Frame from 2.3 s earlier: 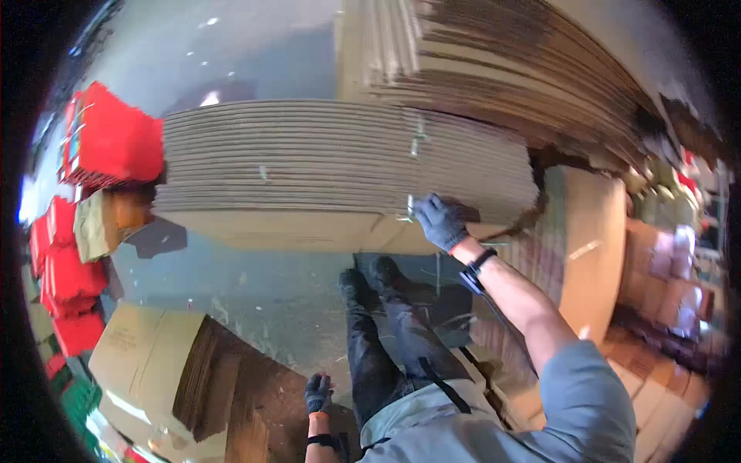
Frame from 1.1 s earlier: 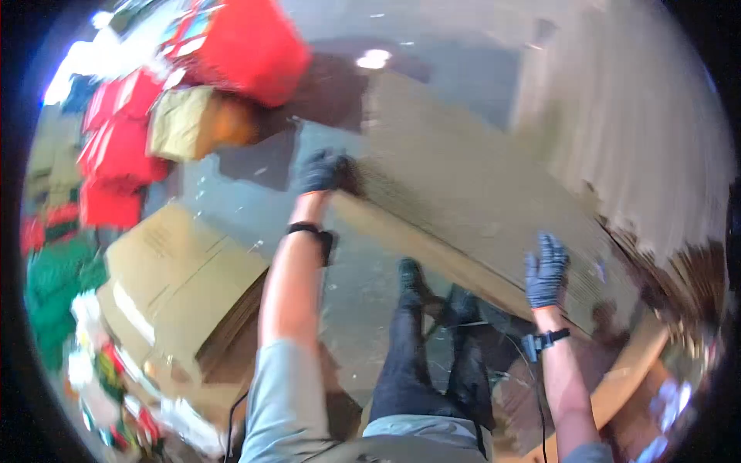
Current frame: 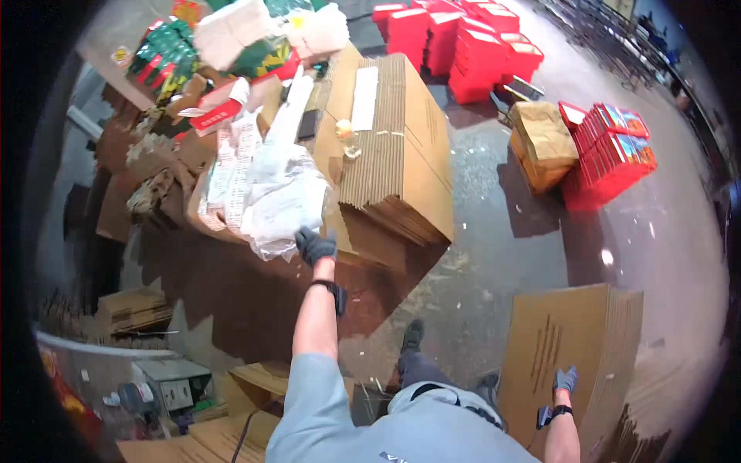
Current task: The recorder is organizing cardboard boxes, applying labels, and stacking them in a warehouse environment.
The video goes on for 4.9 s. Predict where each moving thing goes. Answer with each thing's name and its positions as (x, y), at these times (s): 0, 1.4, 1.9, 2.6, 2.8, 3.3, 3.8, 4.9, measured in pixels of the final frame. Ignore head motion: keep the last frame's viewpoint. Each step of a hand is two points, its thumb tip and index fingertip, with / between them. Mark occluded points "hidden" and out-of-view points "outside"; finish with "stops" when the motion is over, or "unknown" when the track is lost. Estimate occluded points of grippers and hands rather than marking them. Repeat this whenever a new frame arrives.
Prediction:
bundle of flattened cardboard boxes: (558, 353) (567, 384) (567, 384) (567, 384) (567, 384) (567, 384) (565, 381) (509, 367)
label sheet with yellow backing: (284, 211) (523, 345) (519, 349) (531, 372) (550, 368) (517, 366) (498, 365) (577, 379)
purple utility knife: (592, 437) (592, 437) (592, 437) (650, 440) (670, 436) hidden hidden hidden
left hand: (333, 235)/(306, 228) (485, 300)/(488, 284) (514, 355)/(506, 341) (524, 361)/(517, 351) (539, 368)/(536, 355) (513, 364)/(507, 356) (493, 368)/(485, 355) (570, 382)/(569, 376)
right hand: (558, 372)/(573, 365) (535, 375)/(544, 364) (584, 415)/(590, 421) (647, 444)/(648, 442) unknown

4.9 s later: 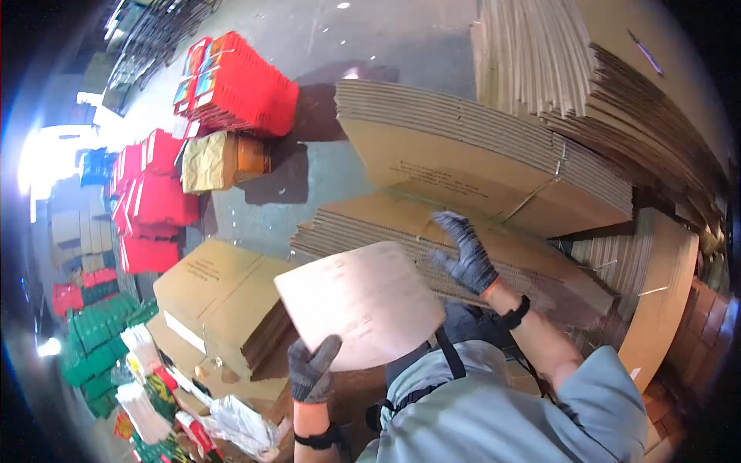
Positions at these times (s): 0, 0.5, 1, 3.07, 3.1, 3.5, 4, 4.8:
label sheet with yellow backing: (359, 303) (404, 331) (429, 294) (313, 242) (317, 242) (315, 244) (323, 227) (344, 264)
white adhesive label: hidden hidden (438, 248) (390, 232) (396, 232) (392, 232) (395, 213) hidden
flattened cardboard box: (452, 231) (452, 231) (452, 231) (452, 231) (452, 231) (452, 231) (409, 229) (455, 174)
left hand: (336, 340)/(333, 333) (392, 322)/(388, 310) (409, 306)/(406, 286) (322, 267)/(308, 251) (323, 267)/(308, 251) (321, 267)/(307, 253) (324, 241)/(313, 231) (324, 266)/(324, 252)
right hand: (431, 255)/(438, 219) (384, 316)/(378, 295) (452, 249)/(448, 249) (406, 236)/(422, 235) (410, 237)/(427, 234) (403, 240)/(415, 239) (389, 292)/(399, 274) (338, 259)/(339, 250)

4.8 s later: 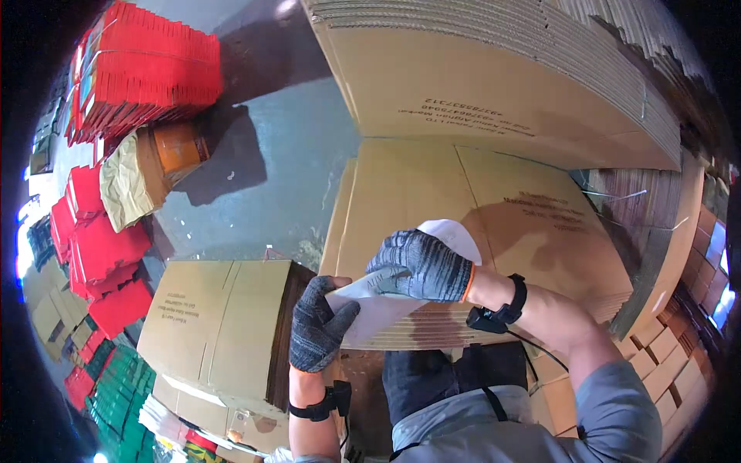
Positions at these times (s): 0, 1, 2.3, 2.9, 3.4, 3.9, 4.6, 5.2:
label sheet with yellow backing: (391, 295) (431, 261) (312, 242) (313, 238) (321, 236) (259, 286) (399, 288) (419, 317)
white adhesive label: (376, 313) (443, 266) (410, 181) (418, 184) (418, 184) hidden hidden hidden
white adhesive label: hidden hidden hidden hidden hidden (297, 248) (402, 256) (415, 241)
flattened cardboard box: (469, 220) (469, 220) (469, 220) (469, 220) (481, 225) (479, 165) (494, 104) (494, 104)
left hand: (356, 309)/(347, 285) (365, 260)/(383, 269) (312, 282)/(297, 275) (310, 277)/(295, 271) (299, 263)/(293, 256) (239, 333)/(225, 325) (372, 321)/(348, 277) (400, 277)/(399, 266)
right hand: (379, 292)/(372, 272) (424, 266)/(420, 261) (404, 191)/(411, 179) (436, 206)/(449, 197) (455, 314)/(460, 277) (485, 204)/(506, 169) (432, 253)/(420, 221) (405, 289)/(405, 242)

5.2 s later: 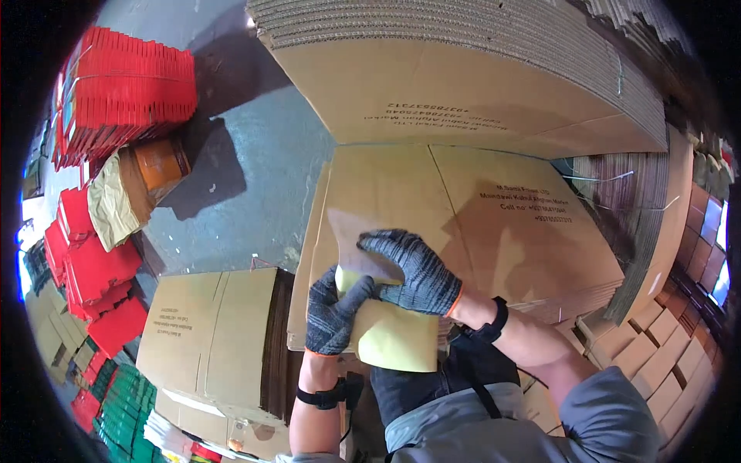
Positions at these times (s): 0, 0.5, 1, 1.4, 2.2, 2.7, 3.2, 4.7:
label sheet with yellow backing: (388, 318) (384, 282) (404, 331) (403, 324) (387, 314) (391, 311) (384, 312) (366, 337)
white adhesive label: (357, 243) (451, 175) (358, 219) (378, 233) (379, 189) (387, 185) (385, 187) hidden
white adhesive label: hidden (425, 263) (428, 279) (430, 289) (406, 289) (412, 282) (407, 282) (379, 321)
left hand: (365, 279)/(365, 267) (326, 276)/(312, 259) (353, 260)/(363, 257) (367, 281)/(367, 269) (360, 333)/(356, 321) (368, 327)/(363, 315) (359, 326)/(357, 314) (321, 328)/(337, 311)
right hand: (372, 290)/(368, 243) (488, 165)/(481, 164) (374, 276)/(363, 243) (384, 228)/(383, 214) (390, 193)/(400, 190) (409, 174)/(426, 155) (473, 218)/(488, 202) (405, 293)/(396, 274)

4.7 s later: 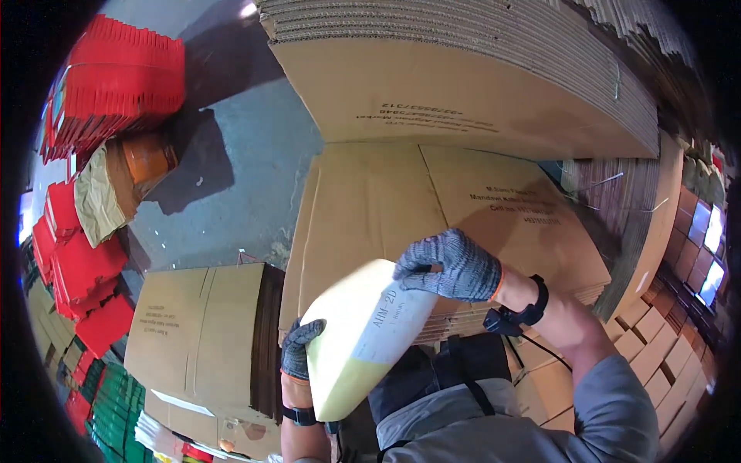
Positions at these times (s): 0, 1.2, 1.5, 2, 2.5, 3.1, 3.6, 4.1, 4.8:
label sheet with yellow backing: (365, 336) (329, 290) (381, 316) (378, 320) (377, 323) (374, 316) (353, 406) (384, 401) (505, 390)
white adhesive label: (394, 321) (364, 237) (386, 167) (369, 183) (373, 180) (368, 190) (377, 183) hidden hidden
flattened cardboard box: (446, 220) (446, 220) (446, 220) (446, 220) (446, 220) (435, 224) (443, 243) (461, 119) outside
left hand: (318, 327)/(333, 308) (306, 310)/(310, 299) (349, 331)/(351, 326) (343, 340)/(345, 332) (341, 338)/(343, 336) (344, 331)/(346, 327) (346, 423)/(346, 421) (387, 419)/(389, 416) (507, 385)/(512, 381)
right hand: (405, 290)/(396, 271) (413, 216)/(410, 203) (392, 172)/(409, 161) (378, 191)/(394, 175) (350, 203)/(358, 184) (455, 287)/(456, 249) (450, 270)/(451, 252) (422, 165)/(419, 145) (274, 361)/(257, 349)

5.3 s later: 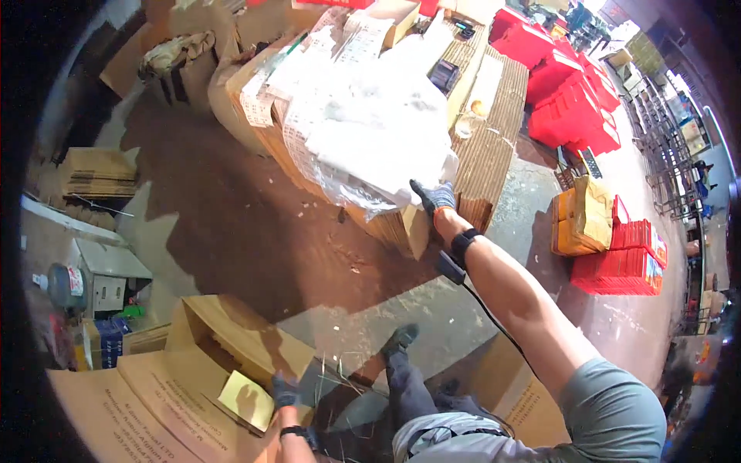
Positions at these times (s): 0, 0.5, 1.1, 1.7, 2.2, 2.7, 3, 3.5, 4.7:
label sheet with yellow backing: (370, 156) (370, 156) (370, 156) (354, 169) (349, 165) (503, 265) (550, 344) (534, 417) (532, 380)
left hand: (298, 380)/(284, 375) (350, 305)/(342, 288) (404, 218)/(389, 178) (405, 206)/(396, 193) (404, 200)/(392, 185) (438, 254)/(440, 250) (566, 336)/(564, 333) (581, 423)/(582, 419) (563, 396)/(566, 399)
right hand: (412, 186)/(436, 181) (416, 181)/(428, 185) (422, 186)/(424, 185) (408, 189)/(415, 183) (411, 174)/(417, 173) (563, 294)/(557, 293) (588, 371)/(603, 363) (585, 426)/(585, 421) (558, 460)/(561, 461)

